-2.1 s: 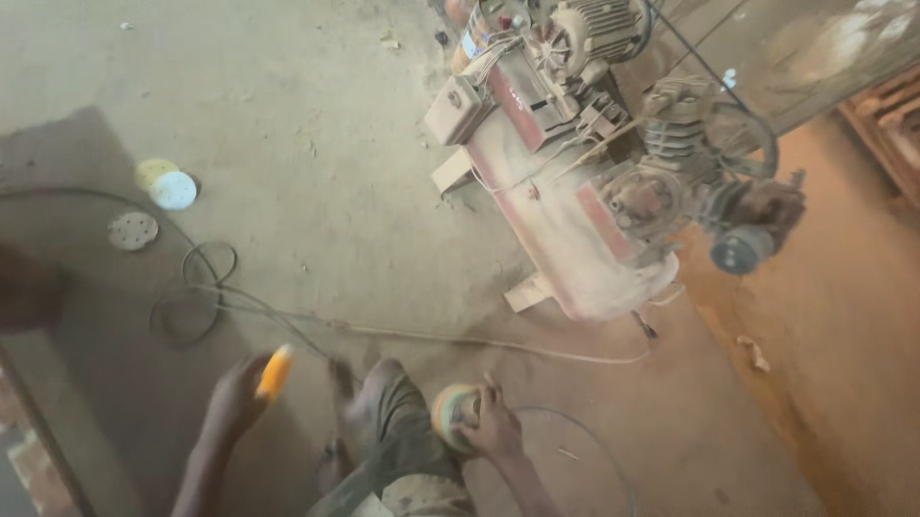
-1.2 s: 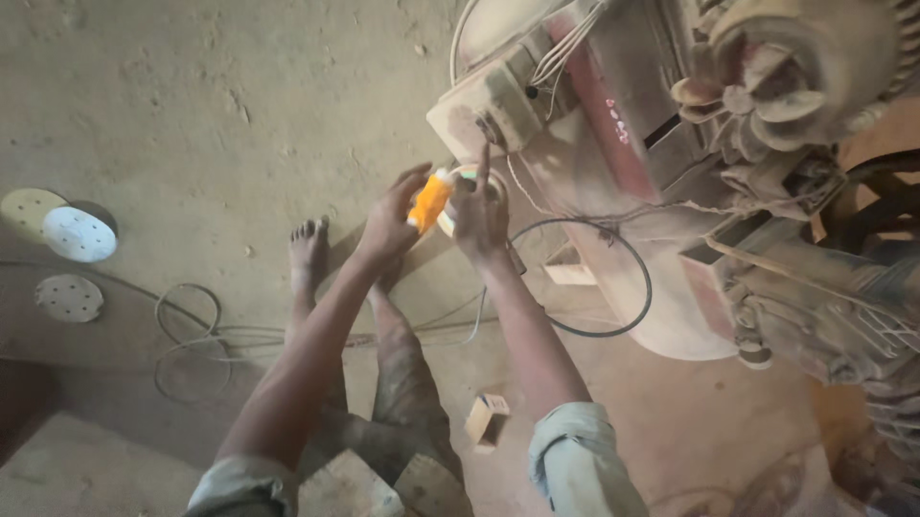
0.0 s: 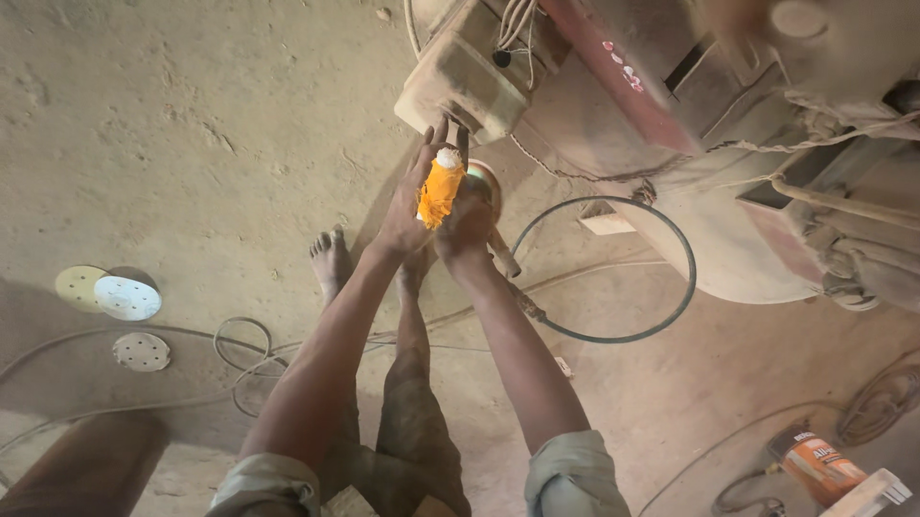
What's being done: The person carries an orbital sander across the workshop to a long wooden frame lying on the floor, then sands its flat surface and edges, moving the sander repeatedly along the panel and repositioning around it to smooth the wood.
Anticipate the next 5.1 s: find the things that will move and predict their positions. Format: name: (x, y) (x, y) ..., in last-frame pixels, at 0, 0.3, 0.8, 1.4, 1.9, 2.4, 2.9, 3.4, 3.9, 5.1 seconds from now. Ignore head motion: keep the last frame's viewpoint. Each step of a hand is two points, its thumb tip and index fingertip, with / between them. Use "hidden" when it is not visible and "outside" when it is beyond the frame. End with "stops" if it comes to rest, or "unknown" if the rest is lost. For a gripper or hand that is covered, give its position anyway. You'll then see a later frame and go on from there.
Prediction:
orbital sander with air hose: (474, 198) (468, 190) (463, 198) (500, 385) (381, 419) (242, 459) (75, 506) outside outside outside
left hand: (477, 177)/(460, 106) (480, 169)/(440, 85) (469, 154)/(453, 101) (392, 215)/(376, 162) (232, 430)/(210, 421) (265, 462)/(256, 465) outside outside outside outside
right hand: (427, 186)/(433, 161) (413, 175)/(424, 149) (420, 195)/(427, 160) (484, 365)/(512, 333) (434, 100)/(455, 33) outside outside outside outside outside

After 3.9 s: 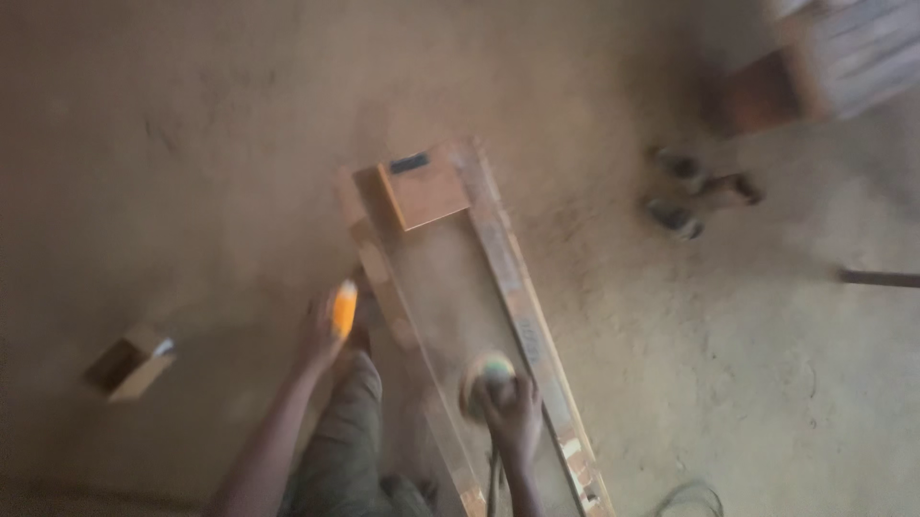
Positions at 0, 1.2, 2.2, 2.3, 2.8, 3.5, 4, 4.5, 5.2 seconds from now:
orbital sander with air hose: (492, 388) (431, 219) (445, 172) (439, 172) (432, 184) (475, 241) (416, 273) (428, 254) (398, 246)
left hand: (350, 306)/(330, 284) (362, 233)/(358, 203) (359, 234)/(359, 209) (360, 232)/(360, 209) (370, 225)/(366, 205) (352, 235)/(350, 216) (361, 266)/(365, 229) (342, 216)/(349, 197) (374, 189)/(373, 163)
right hand: (477, 387)/(513, 370) (453, 220)/(438, 211) (443, 165)/(458, 154) (431, 171)/(442, 155) (420, 179)/(429, 171) (466, 245)/(494, 228) (390, 287)/(421, 269) (434, 257)/(437, 256) (423, 255)/(410, 250)

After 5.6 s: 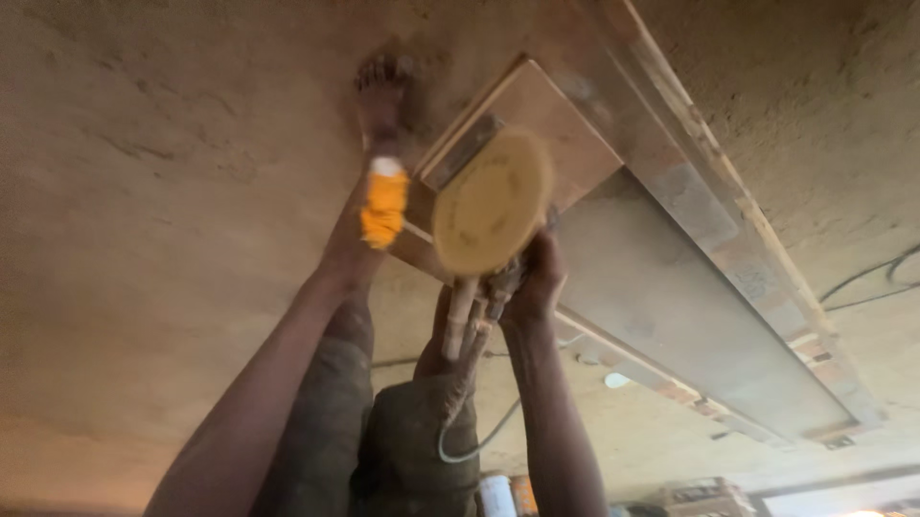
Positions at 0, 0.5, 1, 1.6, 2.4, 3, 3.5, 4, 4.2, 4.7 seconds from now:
orbital sander with air hose: (497, 210) (514, 279) (499, 288) (521, 200) (544, 67) (530, 183) (469, 224) (408, 217) (396, 205) (387, 202)
left hand: (394, 218)/(397, 189) (414, 273)/(444, 234) (363, 231)/(421, 178) (564, 245)/(559, 204) (637, 102)/(605, 38) (585, 212)/(568, 180) (517, 257)/(493, 221) (453, 249)/(430, 221) (441, 235)/(421, 210) (432, 228)/(412, 206)
right hand: (540, 232)/(510, 223) (503, 292)/(544, 267) (480, 307)/(514, 277) (490, 277)/(515, 230) (526, 158)/(528, 116) (521, 237)/(519, 201) (457, 272)/(471, 232) (406, 265)/(416, 223) (392, 252)/(403, 211) (385, 251)/(397, 211)

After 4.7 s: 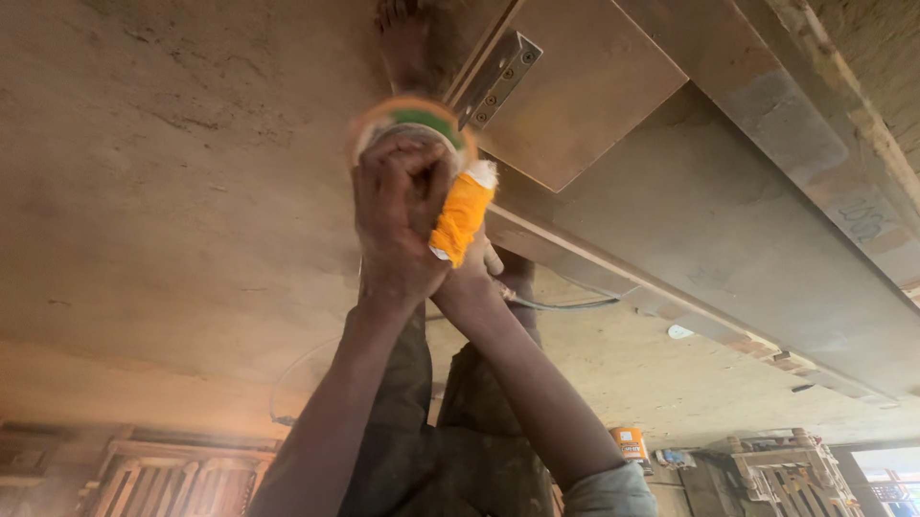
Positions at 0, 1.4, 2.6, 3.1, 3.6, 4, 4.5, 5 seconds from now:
orbital sander with air hose: (413, 155) outside outside (761, 85) (817, 79) (776, 125) (813, 98) outside
left hand: (463, 184)/(436, 158) (762, 69)/(761, 5) (439, 115)/(424, 101) (414, 120)/(410, 103) (429, 128)/(409, 110) (420, 106)/(402, 94) (432, 123)/(410, 94) (465, 108)/(429, 87)
right hand: (418, 211)/(428, 165) (587, 72)/(639, 29) outside (720, 98)/(815, 74) (794, 73)/(895, 57) (738, 124)/(824, 110) (781, 107)/(866, 98) outside

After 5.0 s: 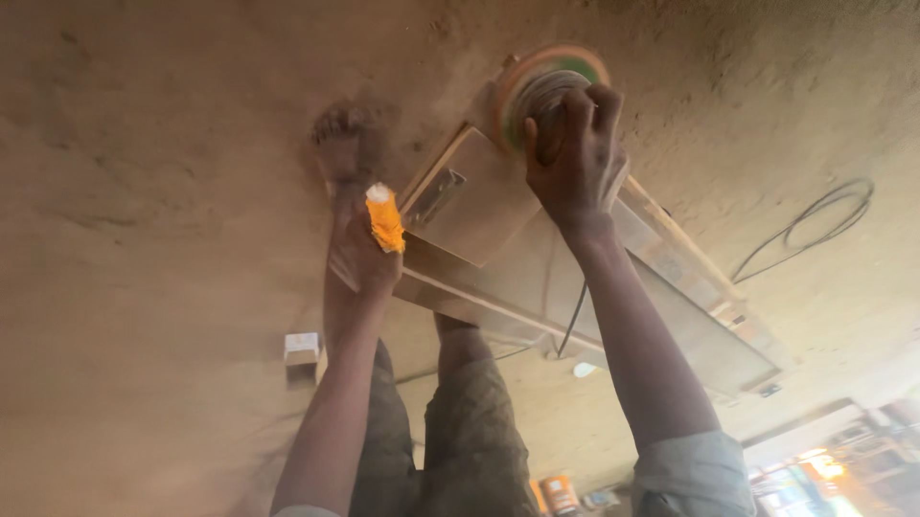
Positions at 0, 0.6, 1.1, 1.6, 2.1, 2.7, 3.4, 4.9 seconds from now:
orbital sander with air hose: (555, 103) (519, 83) (560, 158) (536, 140) (579, 201) (685, 307) (579, 238) (712, 322)
left hand: (398, 211)/(370, 198) (397, 214)/(375, 209) (382, 209)/(362, 193) (376, 211)/(357, 192) (611, 233)/(614, 207) (726, 345)/(738, 329) (630, 284)/(642, 265) (737, 342)/(751, 328)
right hand: (527, 116)/(567, 87) (485, 80)/(527, 46) (536, 162)/(562, 152) (512, 152)/(554, 128) (578, 206)/(562, 182) (674, 319)/(670, 294) (515, 260)/(527, 235) (671, 325)/(688, 313)

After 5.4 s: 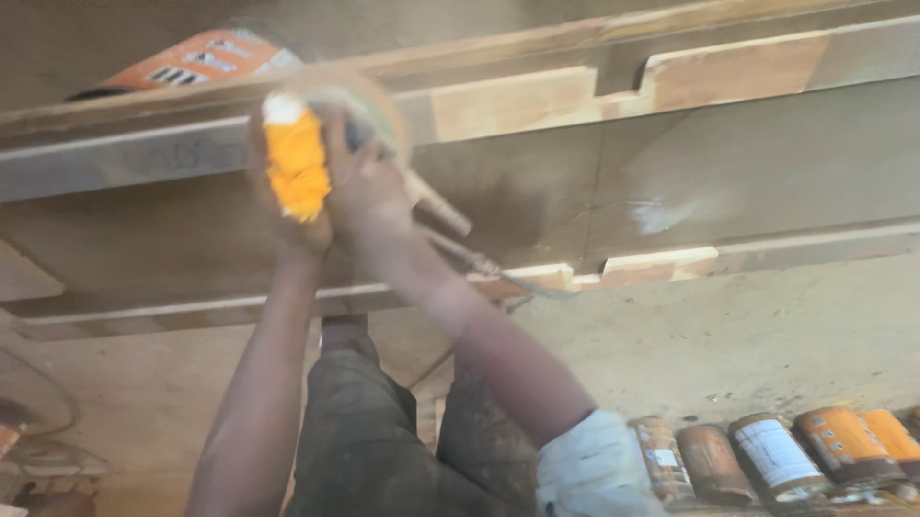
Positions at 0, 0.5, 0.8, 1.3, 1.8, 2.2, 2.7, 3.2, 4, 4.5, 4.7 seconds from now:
orbital sander with air hose: (342, 136) (587, 100) (285, 105) outside (134, 180) (498, 116) (682, 95) (686, 50) outside (556, 137) (530, 139)
left hand: (360, 171)/(314, 115) (667, 140)/(674, 58) (342, 138)/(306, 75) unknown
right hand: (351, 182)/(336, 116) (588, 136)/(611, 81) (318, 147)/(314, 111) outside (128, 240)/(88, 159) (483, 185)/(477, 128) (632, 149)/(658, 96) (641, 124)/(674, 58) (892, 72)/outside (549, 194)/(547, 135) (525, 186)/(511, 124)

